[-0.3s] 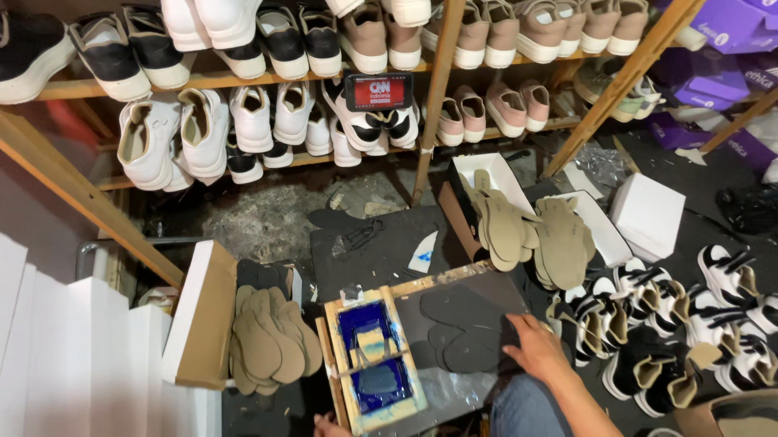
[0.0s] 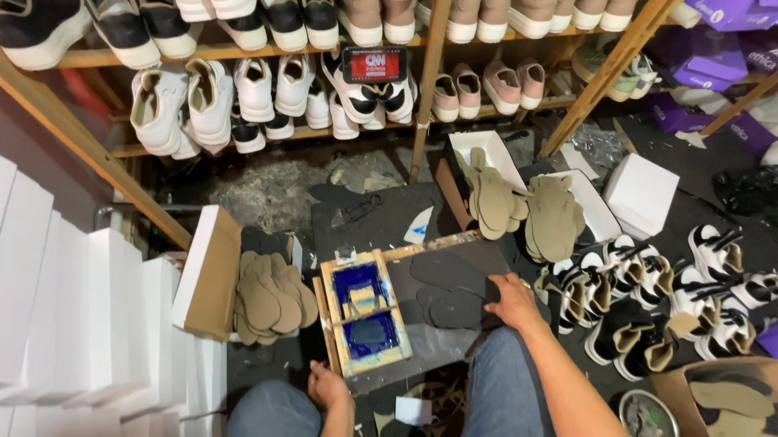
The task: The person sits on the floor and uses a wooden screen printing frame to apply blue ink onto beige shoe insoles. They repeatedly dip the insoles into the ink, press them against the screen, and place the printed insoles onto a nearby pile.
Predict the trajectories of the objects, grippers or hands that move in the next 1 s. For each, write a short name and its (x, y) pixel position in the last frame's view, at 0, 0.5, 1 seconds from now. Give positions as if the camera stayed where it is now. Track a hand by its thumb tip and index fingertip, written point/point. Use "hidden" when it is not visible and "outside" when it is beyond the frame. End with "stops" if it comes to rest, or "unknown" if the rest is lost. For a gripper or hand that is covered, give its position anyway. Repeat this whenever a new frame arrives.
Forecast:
beige insole with dark underside: (452, 273) (464, 266) (448, 313)
wooden screen printing frame with base board: (399, 306) (413, 313) (413, 313)
left hand: (311, 363)/(328, 362) (376, 364)/(371, 346) (416, 338)/(427, 318)
right hand: (486, 307)/(491, 275) (492, 306)/(508, 275) (475, 369)/(473, 333)

